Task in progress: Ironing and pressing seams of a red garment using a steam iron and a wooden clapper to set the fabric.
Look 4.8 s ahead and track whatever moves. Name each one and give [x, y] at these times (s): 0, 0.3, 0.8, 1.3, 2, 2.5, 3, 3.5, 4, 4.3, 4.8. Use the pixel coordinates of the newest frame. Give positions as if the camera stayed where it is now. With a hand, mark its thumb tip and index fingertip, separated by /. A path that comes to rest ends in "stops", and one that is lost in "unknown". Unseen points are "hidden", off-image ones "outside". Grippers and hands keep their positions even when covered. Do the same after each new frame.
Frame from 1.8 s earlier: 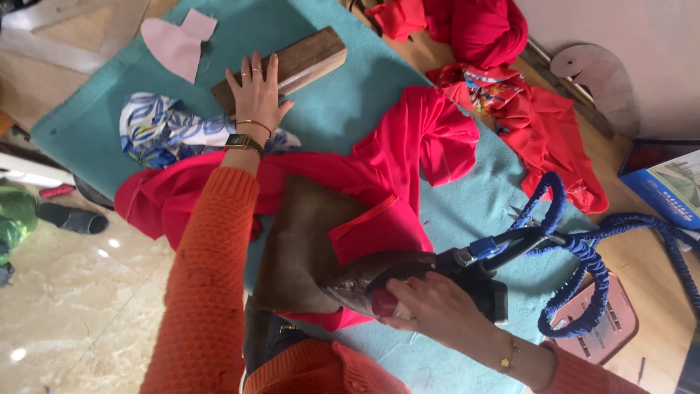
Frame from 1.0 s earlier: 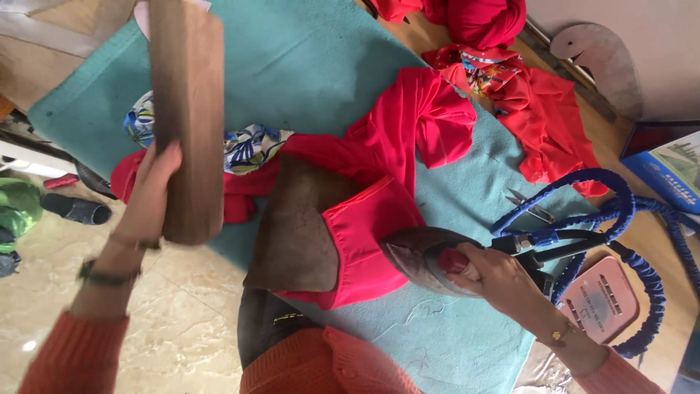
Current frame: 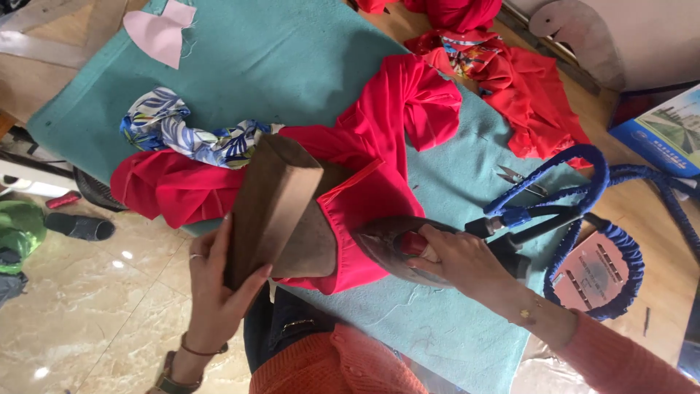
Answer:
steam iron with red handle: [421, 250] [382, 237] [397, 251] [475, 308] [502, 293] [506, 300] stops
wooden clapper block: [271, 213] [281, 221] [278, 218] [369, 227] [380, 240] [336, 213] [248, 64] [243, 68] stops
crimson red garment: [350, 159] [350, 159] [350, 159] [350, 159] [350, 159] [350, 159] [350, 159] [350, 159] [354, 158] [348, 168] [353, 179]
brown tailor's pressing ham: [312, 235] [312, 235] [312, 235] [312, 235] [312, 235] [312, 235] [312, 235] [297, 231] [376, 240] [366, 251] [370, 280]
left hand: [264, 269]/[226, 217] [277, 274]/[239, 225] [274, 273]/[236, 226] [362, 262]/[356, 219] [379, 265]/[402, 226] [318, 232]/[342, 198] [252, 89]/[245, 50] [327, 176]/[317, 149] [331, 202]/[326, 177] [317, 209]/[321, 193] [299, 215]/[300, 198]
right hand: [408, 264]/[419, 233] [370, 247]/[390, 216] [384, 274]/[404, 249] [467, 307]/[475, 290] [500, 275]/[522, 259] [445, 305]/[470, 286] [365, 304]/[382, 282] [323, 292]/[319, 273] [408, 270]/[440, 231] [393, 277]/[418, 248] [416, 326]/[413, 297]

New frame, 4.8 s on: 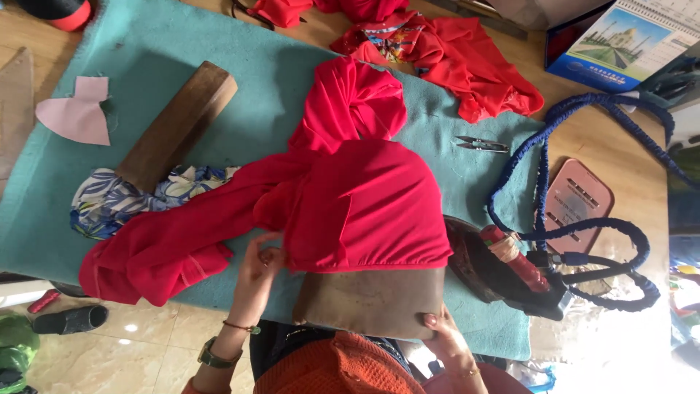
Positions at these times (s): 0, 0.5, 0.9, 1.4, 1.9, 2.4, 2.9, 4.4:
steam iron with red handle: [503, 266] [503, 266] [503, 266] [488, 258] [487, 281] [401, 271] [416, 274] [425, 280]
crimson red garment: [323, 197] [316, 192] [320, 186] [316, 189] [312, 194] [313, 190] [307, 192] [304, 193]
brown tailor's pressing ham: [370, 287] [359, 281] [351, 287] stops
left hand: [280, 254]/[276, 237] [337, 193]/[342, 170] [330, 237]/[333, 211] [289, 263]/[286, 249] [300, 253]/[301, 250] [292, 255]/[289, 252] [291, 253]/[288, 250] [286, 252]/[284, 250]
right hand: [424, 319]/[415, 289] [408, 316]/[398, 284] [417, 288]/[430, 256] [487, 252]/[509, 233] [488, 268]/[484, 249] [380, 285]/[392, 254] [396, 295]/[408, 267] [410, 290]/[419, 259]

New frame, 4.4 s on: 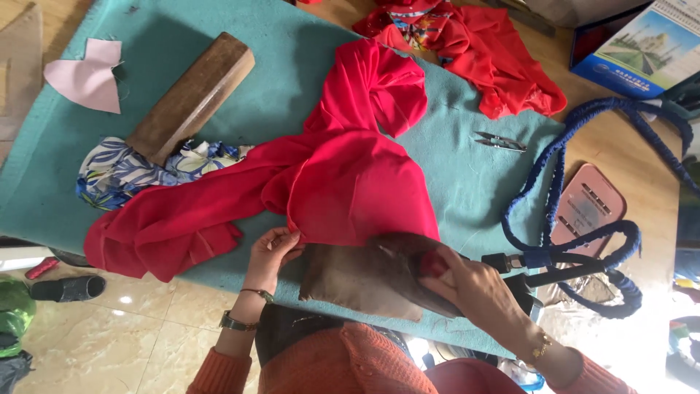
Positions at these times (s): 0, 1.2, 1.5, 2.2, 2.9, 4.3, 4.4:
steam iron with red handle: [437, 274] [375, 248] [394, 243] [419, 270] [436, 270] [496, 321] [501, 308]
wooden clapper block: [191, 97] [191, 97] [191, 97] [191, 97] [191, 97] [213, 87] [274, 115]
crimson red garment: [319, 177] [303, 177] [303, 178] [305, 174] [320, 168] [373, 175] [373, 175]
left hand: [297, 235]/[295, 234] [295, 243]/[296, 236] [296, 242]/[295, 235] [295, 242]/[296, 237] [298, 240]/[294, 237] [234, 109]/[197, 69] [287, 146]/[261, 101]
right hand: [423, 283]/[434, 252] [351, 237]/[367, 202] [369, 226]/[395, 205] [402, 273]/[417, 258] [421, 276]/[436, 261] [503, 307]/[506, 294] [507, 293]/[514, 284]

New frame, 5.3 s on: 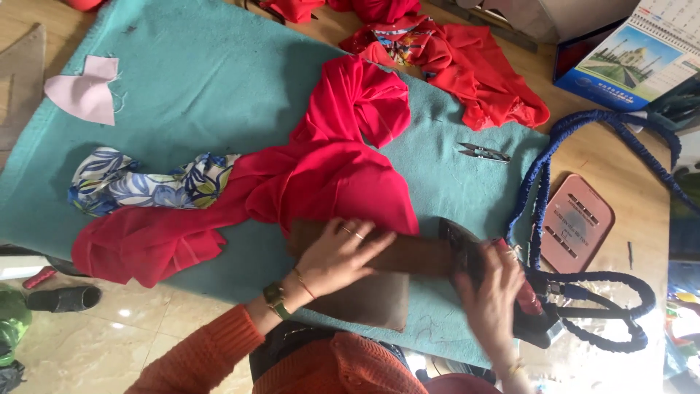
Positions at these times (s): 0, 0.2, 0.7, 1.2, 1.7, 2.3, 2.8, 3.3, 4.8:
steam iron with red handle: [503, 279] [498, 279] [498, 279] [498, 279] [498, 279] [498, 279] [498, 279] [498, 279] [389, 241]
wooden clapper block: [374, 250] [292, 184] [185, 105] stops
crimson red garment: [312, 181] [312, 181] [312, 181] [276, 173] [292, 179] [309, 186] [318, 176] [321, 181] [313, 175]
brown tailor's pressing ham: [359, 290] [359, 290] [359, 290] [344, 281] [373, 285] [345, 283] stops
left hand: [374, 268]/[391, 230] [309, 201]/[305, 158] [209, 115]/[184, 77] [290, 228]/[299, 209] [298, 228]/[301, 221] [309, 216]/[304, 219] [343, 194]/[344, 188] [352, 251]/[352, 246] [345, 284]/[344, 264]
right hand: [461, 272]/[485, 245] [427, 307]/[445, 279] [409, 308]/[409, 293] [377, 303]/[393, 287] [417, 312]/[398, 299] [390, 281]/[404, 261] [377, 238]/[385, 231] [434, 261]/[440, 245] [367, 233]/[389, 215]

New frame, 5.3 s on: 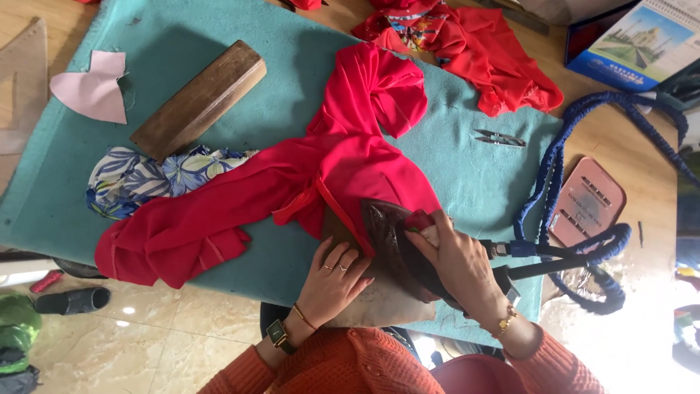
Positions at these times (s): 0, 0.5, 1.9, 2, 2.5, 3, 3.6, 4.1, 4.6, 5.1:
steam iron with red handle: [421, 250] [418, 253] [437, 224] [449, 239] [477, 279] [508, 282] [530, 250] [522, 255] stops
wooden clapper block: [199, 100] [199, 100] [205, 96] [206, 98] [270, 112] [447, 206] [448, 217] [263, 108] [224, 85] [189, 93]
brown tailor's pressing ham: [377, 285] [377, 285] [377, 285] [377, 285] [377, 285] [377, 285] [377, 285] [377, 285] [375, 268] [371, 267]
left hand: [371, 277]/[369, 260] [328, 243]/[332, 227] [227, 106]/[196, 68] [226, 105]/[199, 65] [271, 132]/[237, 84] [421, 226]/[422, 185] [421, 226]/[420, 185] [278, 120]/[269, 77] [253, 102]/[239, 65] [329, 199]/[340, 200]
right hand: [411, 241]/[433, 221] [406, 254]/[426, 230] [417, 190]/[444, 188] [429, 207]/[455, 205] [465, 257]/[486, 254] [497, 270]/[509, 265] [520, 225]/[535, 216] [440, 306]/[448, 278] [419, 291]/[425, 278] [416, 293]/[414, 272]

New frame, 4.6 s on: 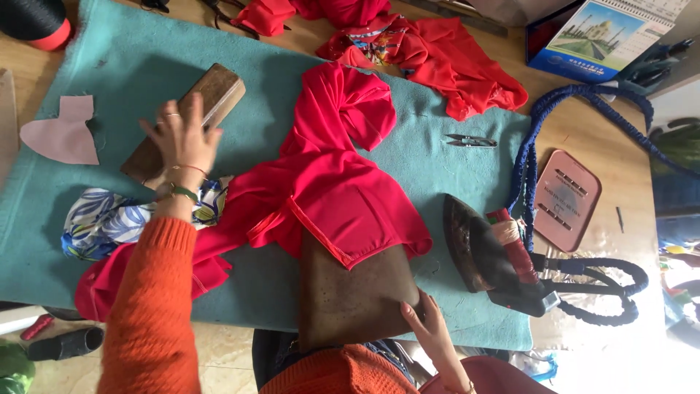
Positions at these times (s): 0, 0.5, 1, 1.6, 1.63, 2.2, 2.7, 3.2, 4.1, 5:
wooden clapper block: [186, 125] [123, 152] stops
crimson red garment: [312, 188] [310, 191] [304, 186] [248, 159] [246, 159] [247, 164] [223, 168] [302, 168] [268, 162] [261, 174]
brown tailor's pressing ham: [355, 287] [350, 287] [329, 306] [356, 292] [359, 288] [357, 269] stops
left hand: [223, 134]/[206, 101] [304, 223]/[315, 224] [265, 128]/[240, 160] [42, 3]/[48, 19] [30, 4]/[33, 24] [147, 130]/[105, 107] [268, 215]/[256, 202] [242, 211]/[246, 204] [70, 90]/[88, 106] [302, 238]/[306, 214]
right hand: [404, 305]/[410, 291] [397, 309]/[397, 287] [400, 317]/[373, 313] [420, 304]/[408, 278] [422, 302]/[412, 275] [321, 238]/[309, 226] [260, 199]/[253, 190] [473, 85]/[472, 83] [401, 120]/[400, 119] [371, 247]/[368, 223]

